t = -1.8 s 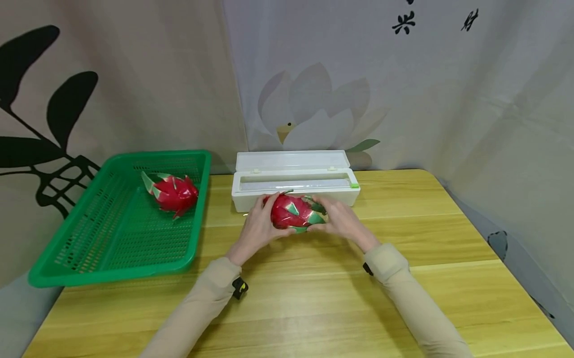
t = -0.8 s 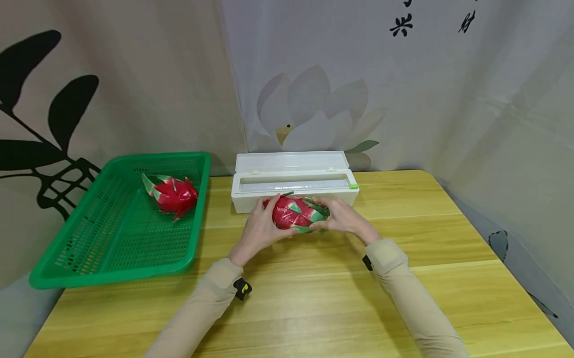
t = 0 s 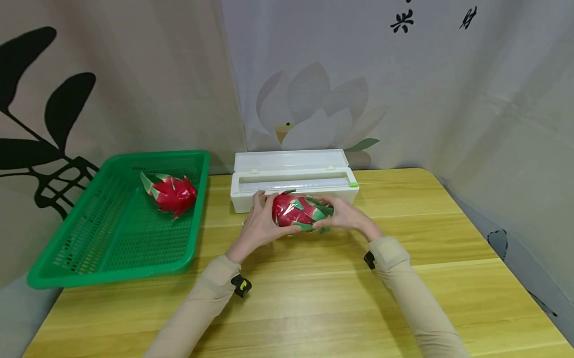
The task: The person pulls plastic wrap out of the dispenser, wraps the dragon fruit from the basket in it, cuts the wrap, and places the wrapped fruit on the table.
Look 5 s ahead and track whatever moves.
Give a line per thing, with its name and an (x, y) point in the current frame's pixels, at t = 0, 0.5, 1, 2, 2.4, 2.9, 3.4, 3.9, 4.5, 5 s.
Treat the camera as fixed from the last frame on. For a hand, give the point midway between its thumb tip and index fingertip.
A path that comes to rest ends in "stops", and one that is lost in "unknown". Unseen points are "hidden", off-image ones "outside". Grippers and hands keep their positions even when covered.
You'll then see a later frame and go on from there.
red dragon fruit with green tips: (299, 211) (299, 217) (300, 223) (302, 245) stops
sheet of clear plastic wrap: (298, 206) (299, 211) (301, 216) (307, 237) (307, 243) (309, 237) stops
left hand: (285, 209) (285, 208) (288, 215) (297, 234) (299, 238) (330, 197) (344, 187) stops
right hand: (307, 211) (321, 197) (329, 197) (342, 183) stops

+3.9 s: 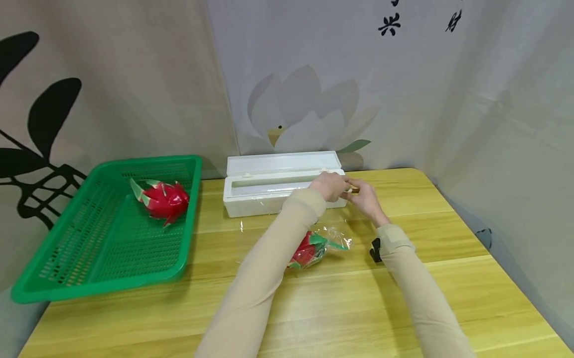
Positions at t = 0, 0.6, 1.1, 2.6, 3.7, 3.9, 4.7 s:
left hand: (340, 191) (339, 192) (336, 190) (317, 190) (231, 198) (228, 198) (234, 198)

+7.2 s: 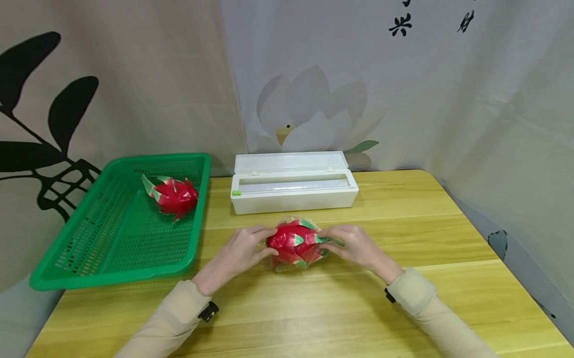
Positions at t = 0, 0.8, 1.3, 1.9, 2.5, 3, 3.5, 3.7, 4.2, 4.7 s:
left hand: (272, 241) (271, 228) (274, 218) (278, 233) (280, 227) (276, 234) (271, 230) (267, 234) (269, 236) (271, 228)
right hand: (315, 244) (315, 227) (318, 223) (321, 236) (320, 232) (327, 234) (334, 235) (334, 234) (337, 231) (333, 236)

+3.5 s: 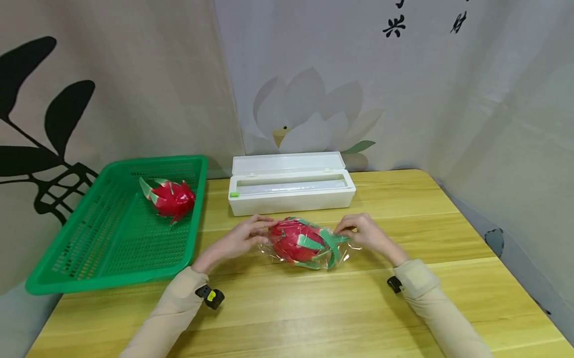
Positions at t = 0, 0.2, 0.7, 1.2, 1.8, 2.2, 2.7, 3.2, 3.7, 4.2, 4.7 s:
right hand: (331, 235) (331, 234) (334, 231) (330, 236) (330, 232) (327, 229) (333, 229) (325, 232) (317, 235) stops

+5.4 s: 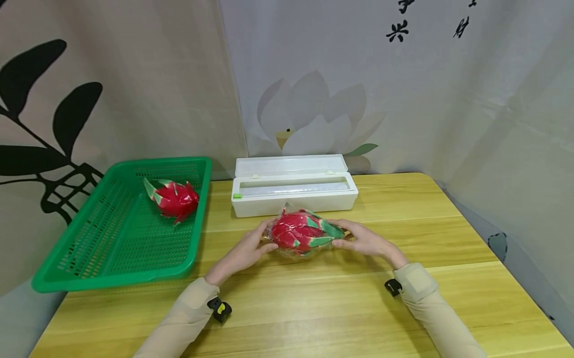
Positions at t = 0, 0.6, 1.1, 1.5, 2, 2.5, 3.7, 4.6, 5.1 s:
red dragon fruit with green tips: (303, 232) (303, 235) (303, 238) (304, 238) (304, 236) (302, 238) (332, 233) (396, 223) (422, 224)
sheet of clear plastic wrap: (304, 234) (304, 236) (304, 239) (305, 239) (305, 238) (302, 238) (332, 233) (397, 224) (424, 226)
left hand: (273, 231) (274, 236) (274, 241) (270, 236) (262, 234) (224, 216) (197, 222) stops
right hand: (323, 232) (325, 229) (324, 232) (325, 234) (301, 224) (281, 235) (313, 226) (379, 210) (406, 208)

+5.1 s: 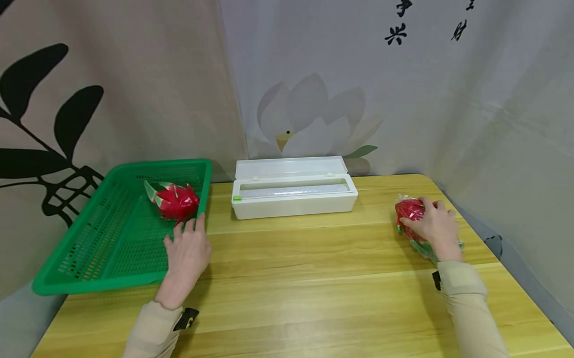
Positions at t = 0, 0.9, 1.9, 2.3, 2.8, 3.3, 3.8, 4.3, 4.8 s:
left hand: (197, 224) (198, 224) (238, 191) (243, 194) (244, 194) (244, 188) stops
right hand: (405, 210) (402, 207) (353, 186) (335, 185) stops

